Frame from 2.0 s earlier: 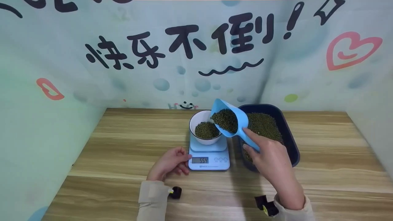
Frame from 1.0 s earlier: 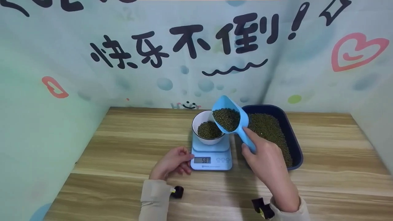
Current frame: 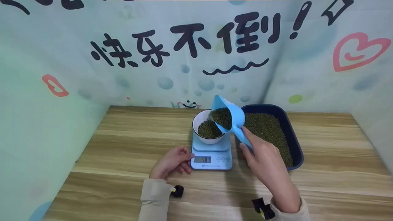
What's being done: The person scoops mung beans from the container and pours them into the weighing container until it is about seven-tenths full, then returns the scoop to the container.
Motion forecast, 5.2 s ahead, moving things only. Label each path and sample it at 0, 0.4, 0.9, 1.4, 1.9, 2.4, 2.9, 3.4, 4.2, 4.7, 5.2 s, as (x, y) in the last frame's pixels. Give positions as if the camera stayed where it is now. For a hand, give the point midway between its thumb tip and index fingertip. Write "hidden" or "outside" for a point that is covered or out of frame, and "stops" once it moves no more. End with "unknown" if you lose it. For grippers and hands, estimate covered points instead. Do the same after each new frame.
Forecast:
light blue plastic scoop: (232, 119) (233, 119) (233, 119) (234, 118) (233, 119) (232, 118) (228, 119) (228, 119) (230, 114) (230, 113) (248, 118)
right hand: (241, 131) (241, 131) (241, 131) (242, 131) (242, 131) (241, 131) (238, 133) (239, 132) (241, 130) (241, 130) (261, 126)

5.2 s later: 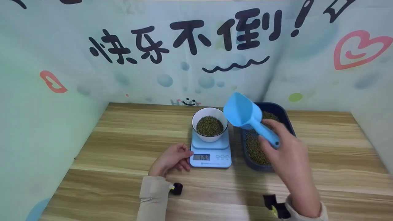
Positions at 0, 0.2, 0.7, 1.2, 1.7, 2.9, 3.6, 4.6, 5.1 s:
light blue plastic scoop: (248, 116) (264, 125) (289, 146) (292, 150) (285, 148) (263, 128) (261, 126) (263, 127) (267, 122)
right hand: (261, 124) (280, 126) (306, 127) (302, 127) (298, 130) (279, 135) (272, 142) (271, 138) (276, 134)

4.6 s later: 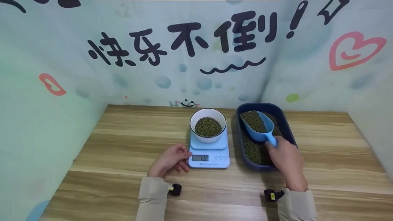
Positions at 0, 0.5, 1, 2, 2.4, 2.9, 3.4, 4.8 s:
light blue plastic scoop: (260, 128) (264, 122) (269, 115) (243, 116) (237, 118) (236, 120) (237, 120) (239, 121)
right hand: (269, 139) (273, 134) (277, 130) (255, 128) (249, 129) stops

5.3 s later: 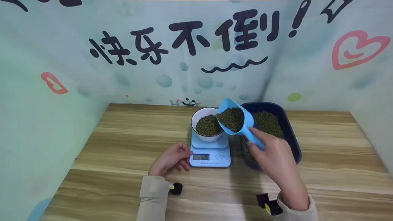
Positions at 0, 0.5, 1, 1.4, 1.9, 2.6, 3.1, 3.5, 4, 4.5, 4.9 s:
light blue plastic scoop: (238, 121) (233, 122) (230, 123) (229, 123) (228, 123) (228, 122) (231, 120) (234, 119) (237, 117) (235, 117) (234, 119)
right hand: (248, 131) (243, 132) (240, 133) (238, 134) (235, 134) (235, 134) (237, 133) (240, 132) (243, 130) (241, 131) (238, 132)

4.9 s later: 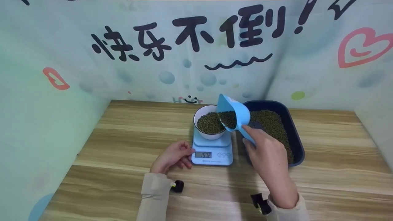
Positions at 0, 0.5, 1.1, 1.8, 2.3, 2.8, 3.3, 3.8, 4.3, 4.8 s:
light blue plastic scoop: (237, 116) (233, 114) (227, 116) (227, 112) (225, 111) (223, 111) (262, 110) (277, 128) (280, 148) (272, 147)
right hand: (242, 129) (240, 128) (236, 127) (236, 126) (236, 127) (235, 128) (268, 121) (291, 124) (306, 114) (280, 127)

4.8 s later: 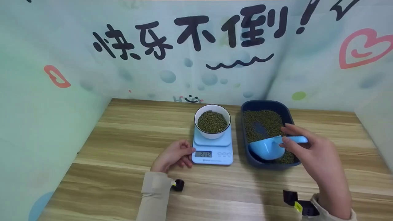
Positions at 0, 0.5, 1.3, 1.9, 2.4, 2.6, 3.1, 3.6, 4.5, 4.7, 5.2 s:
light blue plastic scoop: (273, 147) (269, 140) (261, 125) (262, 123) (261, 124) (263, 125) (265, 124) (266, 123) (273, 115) (273, 112) (270, 110)
right hand: (281, 127) (282, 131) (273, 131) (270, 144) (271, 139) (271, 139) (274, 138) (275, 136) (281, 131) (281, 129) (279, 127)

